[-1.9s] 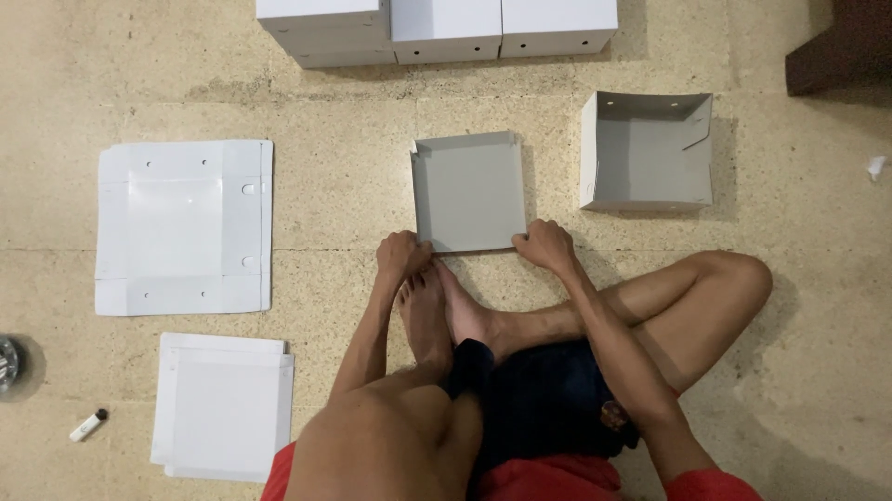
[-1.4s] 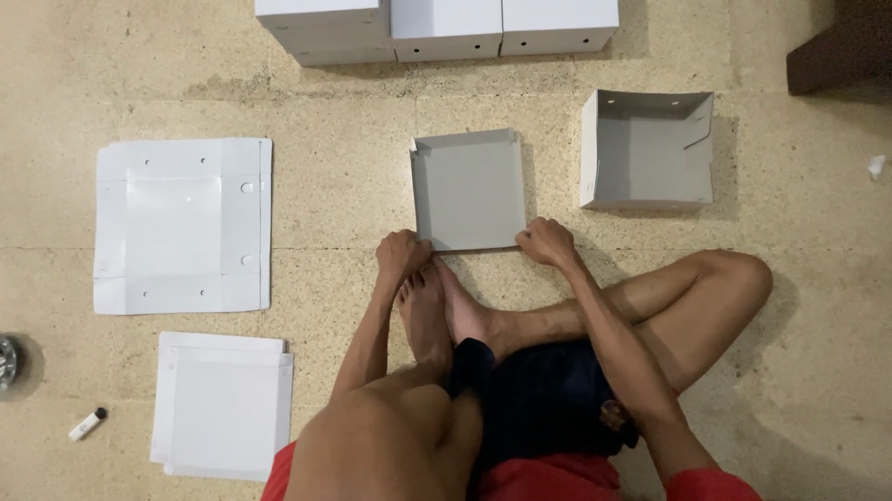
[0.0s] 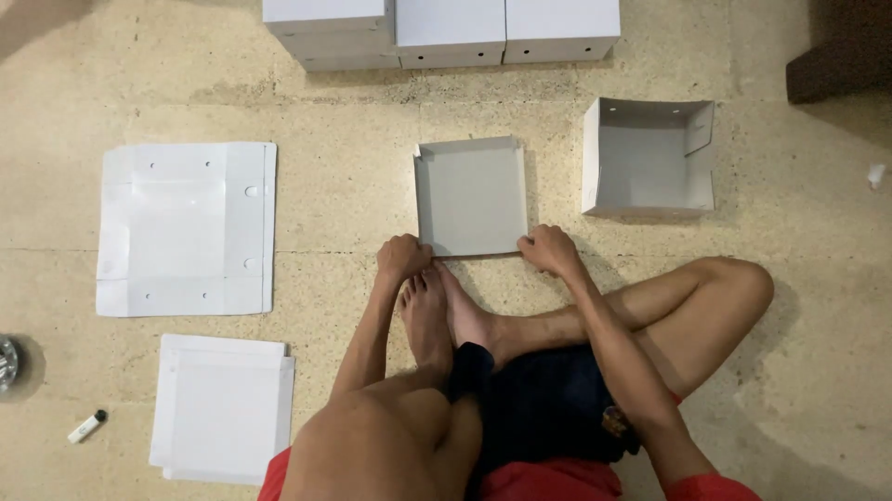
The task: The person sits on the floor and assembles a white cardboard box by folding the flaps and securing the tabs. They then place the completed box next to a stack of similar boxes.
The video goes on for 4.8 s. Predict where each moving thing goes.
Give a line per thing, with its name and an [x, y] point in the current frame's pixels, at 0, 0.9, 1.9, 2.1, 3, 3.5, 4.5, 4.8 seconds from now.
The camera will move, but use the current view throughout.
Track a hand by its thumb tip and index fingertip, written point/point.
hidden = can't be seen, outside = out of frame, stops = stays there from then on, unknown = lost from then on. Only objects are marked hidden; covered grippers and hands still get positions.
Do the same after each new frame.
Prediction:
left hand: [427, 253]/[419, 262] [420, 250]/[416, 264] [424, 250]/[416, 265] [423, 249]/[418, 265] [422, 157]/[416, 143] [414, 158]/[413, 145] [411, 158]/[408, 151] [415, 157]/[427, 149]
right hand: [524, 243]/[535, 258] [525, 240]/[534, 257] [525, 242]/[533, 260] [524, 237]/[532, 258] [504, 149]/[515, 135] [515, 150]/[516, 144] [515, 147]/[521, 145] [511, 147]/[499, 141]

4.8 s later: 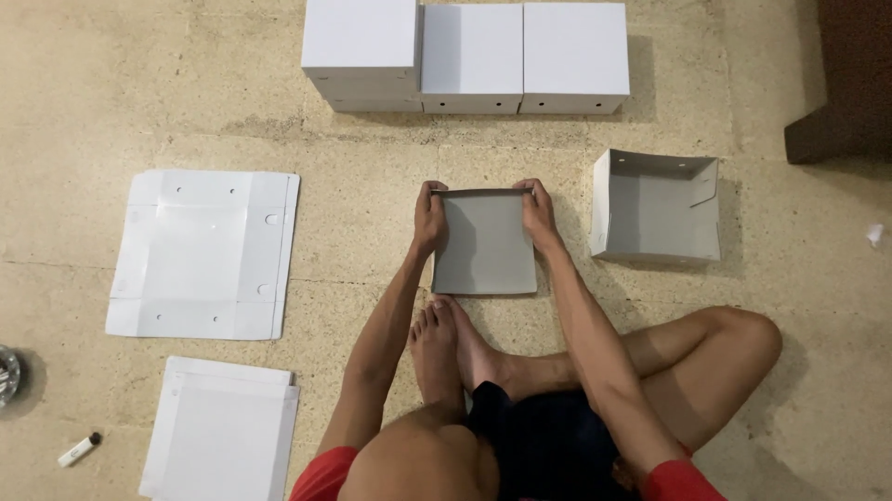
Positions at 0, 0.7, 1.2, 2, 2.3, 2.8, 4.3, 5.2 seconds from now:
left hand: [433, 198]/[445, 191] [436, 190]/[442, 191] [435, 191]/[442, 192] [434, 191]/[441, 190] [427, 197]/[433, 186] [439, 200]/[437, 183] [520, 198]/[526, 194] [525, 201]/[530, 194]
right hand: [527, 193]/[515, 186] [529, 195]/[519, 190] [527, 194]/[519, 189] [528, 194]/[524, 186] [528, 197]/[533, 182] [531, 203]/[539, 191] [534, 193]/[530, 195] [531, 194]/[533, 198]

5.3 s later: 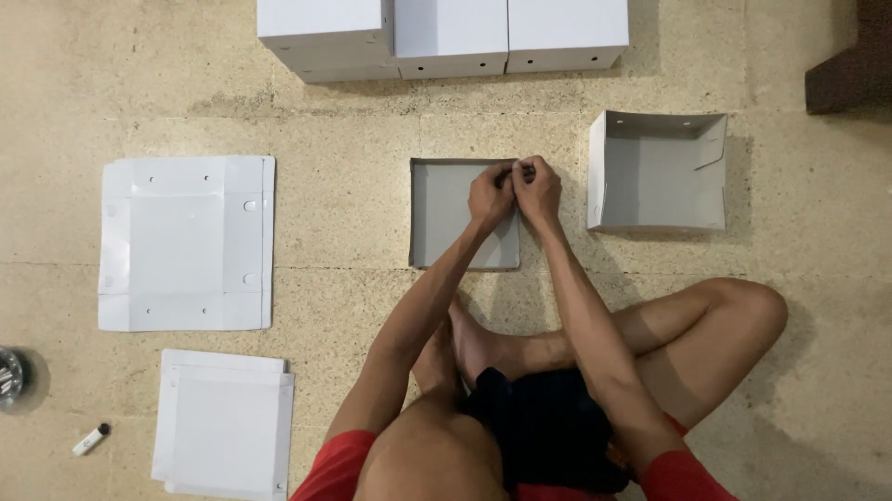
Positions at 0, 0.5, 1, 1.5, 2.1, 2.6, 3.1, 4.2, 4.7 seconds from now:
shallow white cardboard box lid with grey inside: [464, 213] [469, 211] [469, 210] [461, 188] [471, 185] [472, 197] [471, 203] [476, 214] [476, 214]
left hand: [513, 173]/[518, 165] [503, 174]/[509, 167] [496, 195]/[498, 190] [496, 182]/[498, 178] [505, 200]/[504, 194] [500, 218]/[489, 222] [424, 225]/[413, 224] [429, 261]/[424, 275] [427, 262]/[421, 275]
right hand: [515, 163]/[520, 167] [519, 164]/[521, 168] [519, 164]/[525, 159] [526, 196]/[534, 194] [471, 260]/[475, 266] [515, 255]/[524, 235] [535, 239]/[540, 234] [533, 254]/[537, 261] [532, 252]/[537, 259]

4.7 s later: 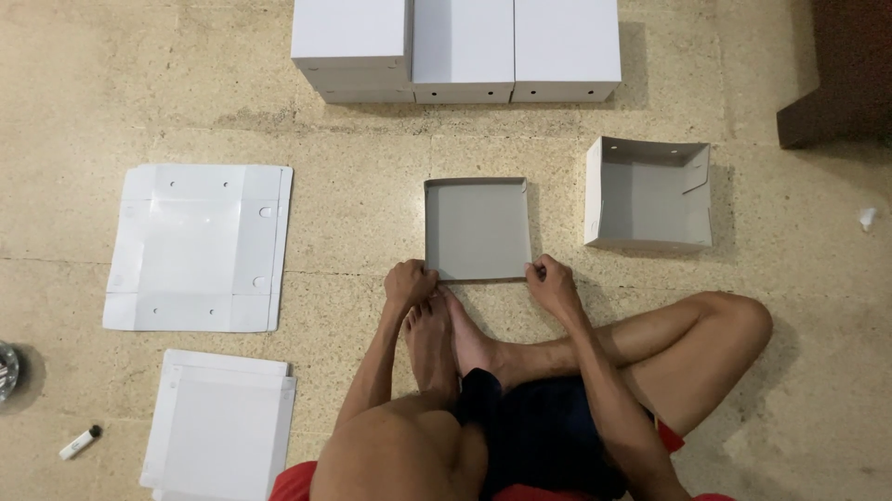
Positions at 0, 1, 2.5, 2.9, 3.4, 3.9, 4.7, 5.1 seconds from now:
shallow white cardboard box lid with grey inside: [478, 230] [474, 227] [473, 228] [466, 223] [449, 217] stops
left hand: [429, 274]/[423, 287] [424, 299]/[408, 298] [518, 281]/[515, 273] [514, 271]/[511, 271] [498, 258]/[500, 258] stops
right hand: [530, 267]/[534, 274] [530, 269]/[530, 272] [528, 263]/[527, 273] [523, 262]/[520, 272] [510, 252]/[508, 260] [505, 253]/[502, 261] stops

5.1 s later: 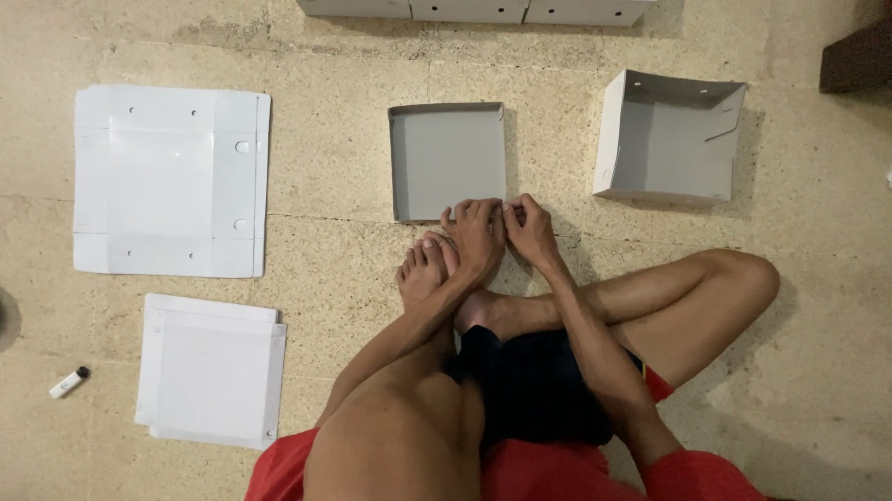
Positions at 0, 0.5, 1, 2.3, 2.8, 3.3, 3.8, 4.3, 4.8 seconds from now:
shallow white cardboard box lid with grey inside: [447, 161] [470, 169] [481, 175] stops
left hand: [499, 211]/[500, 205] [487, 219]/[491, 202] [427, 216]/[421, 208] [424, 224]/[415, 236] stops
right hand: [507, 204]/[509, 210] [525, 217]/[531, 225] [535, 225]/[537, 232] [533, 223]/[543, 241] [533, 221]/[541, 240] [531, 217]/[541, 240] [533, 227]/[541, 244] stops

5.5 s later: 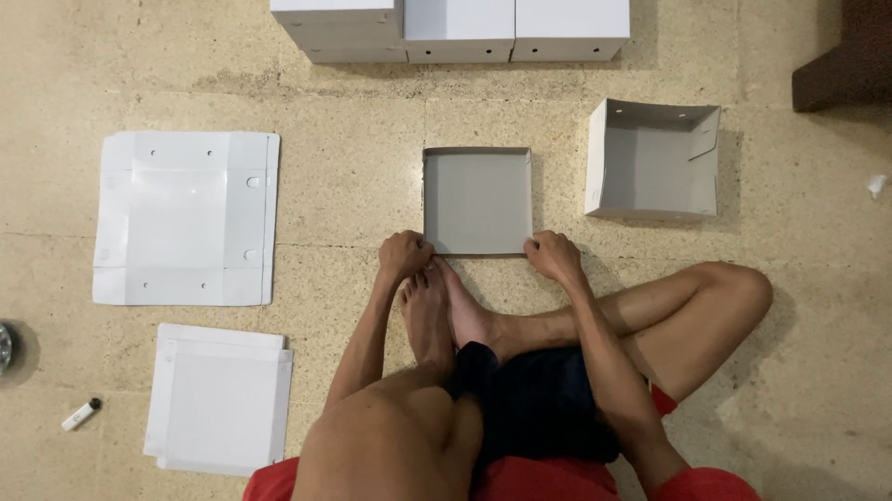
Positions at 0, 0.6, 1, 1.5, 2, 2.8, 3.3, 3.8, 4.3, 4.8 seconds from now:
shallow white cardboard box lid with grey inside: [478, 202] [479, 201] [478, 201] [478, 200] [478, 198] [480, 199] [479, 199] [478, 198] [479, 198] [518, 177]
left hand: [423, 248]/[418, 259] [429, 246]/[423, 259] [426, 247]/[421, 260] [426, 247]/[421, 259] [436, 238]/[424, 254] [422, 148]/[429, 145] [420, 152]/[425, 131] [415, 145]/[426, 140] [425, 169]/[428, 167] [478, 158]/[488, 165]
right hand: [530, 244]/[537, 259] [529, 244]/[536, 260] [529, 244]/[537, 260] [530, 242]/[536, 258] [528, 232]/[541, 254] [528, 143]/[528, 141] [531, 143]/[514, 129] [530, 138]/[522, 132] [524, 182]/[533, 171] [552, 236]/[524, 228]

